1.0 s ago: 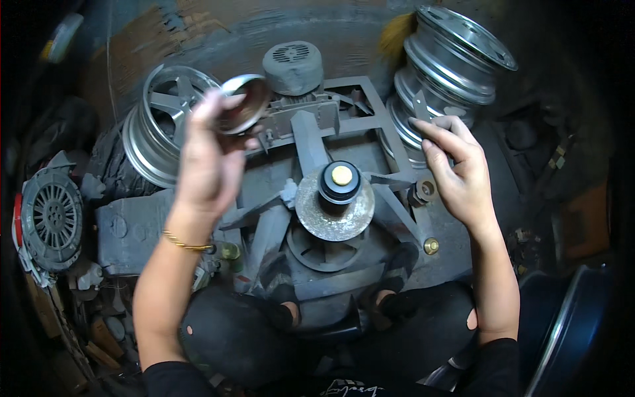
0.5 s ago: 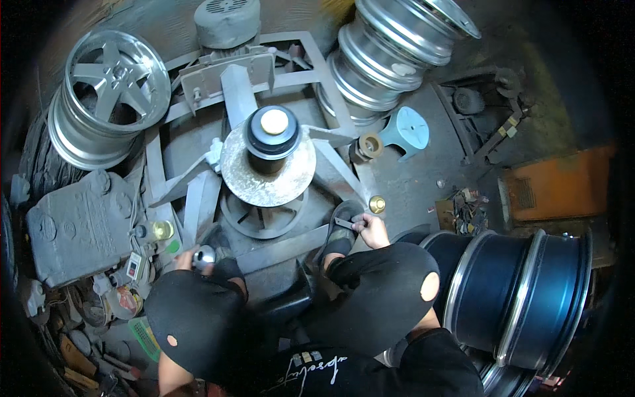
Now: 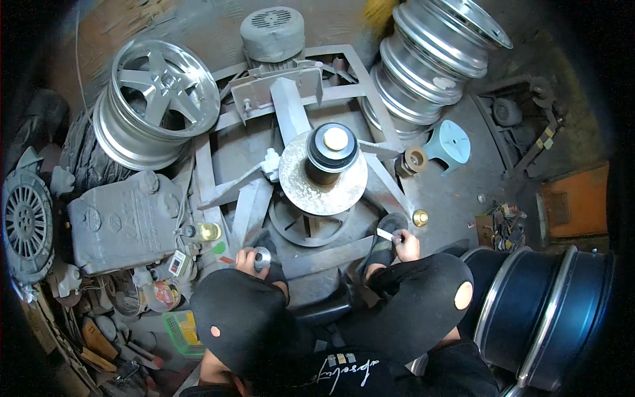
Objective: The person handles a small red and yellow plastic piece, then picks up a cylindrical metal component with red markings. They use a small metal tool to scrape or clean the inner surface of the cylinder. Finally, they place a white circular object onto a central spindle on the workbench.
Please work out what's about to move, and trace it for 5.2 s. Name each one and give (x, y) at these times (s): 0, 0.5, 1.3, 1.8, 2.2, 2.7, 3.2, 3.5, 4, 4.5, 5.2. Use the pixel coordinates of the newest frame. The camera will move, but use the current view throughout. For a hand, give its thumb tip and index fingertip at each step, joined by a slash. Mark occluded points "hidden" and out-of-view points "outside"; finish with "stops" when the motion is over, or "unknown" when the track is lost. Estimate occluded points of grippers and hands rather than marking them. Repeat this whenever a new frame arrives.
left hand: (267, 267)/(258, 250) (226, 184)/(224, 172) (327, 150)/(315, 142) (325, 149)/(316, 139) (328, 148)/(314, 138) (259, 76)/(273, 78) (322, 145)/(325, 137) (327, 141)/(324, 136) (329, 138)/(328, 131) (324, 143)/(331, 131) (328, 146)/(323, 137)
right hand: (393, 238)/(395, 235) (390, 237)/(393, 229) (404, 206)/(408, 200) (345, 153)/(341, 134) (343, 146)/(346, 129) (343, 139)/(339, 118) (341, 150)/(345, 139) (343, 146)/(346, 138) (342, 142)/(346, 133) (370, 110)/(366, 97) (345, 143)/(343, 137)

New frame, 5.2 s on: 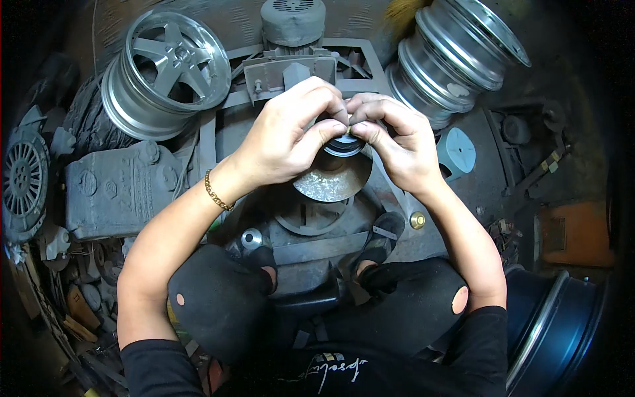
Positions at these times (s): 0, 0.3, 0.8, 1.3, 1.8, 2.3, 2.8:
pale yellow adhesive pad: (348, 123) (347, 124) (346, 125) (345, 118) (343, 90) (389, 78) (256, 65)
left hand: (337, 129)/(333, 120) (337, 127)/(333, 119) (336, 115)/(331, 112) (340, 96)/(341, 98) (336, 70)/(342, 57) (357, 120)/(355, 109) (235, 72)/(239, 62)
right hand: (355, 129)/(353, 123) (356, 125)/(351, 119) (351, 113)/(345, 110) (363, 91)/(354, 83) (345, 96)/(349, 96) (389, 84)/(385, 79) (386, 92)/(389, 49)

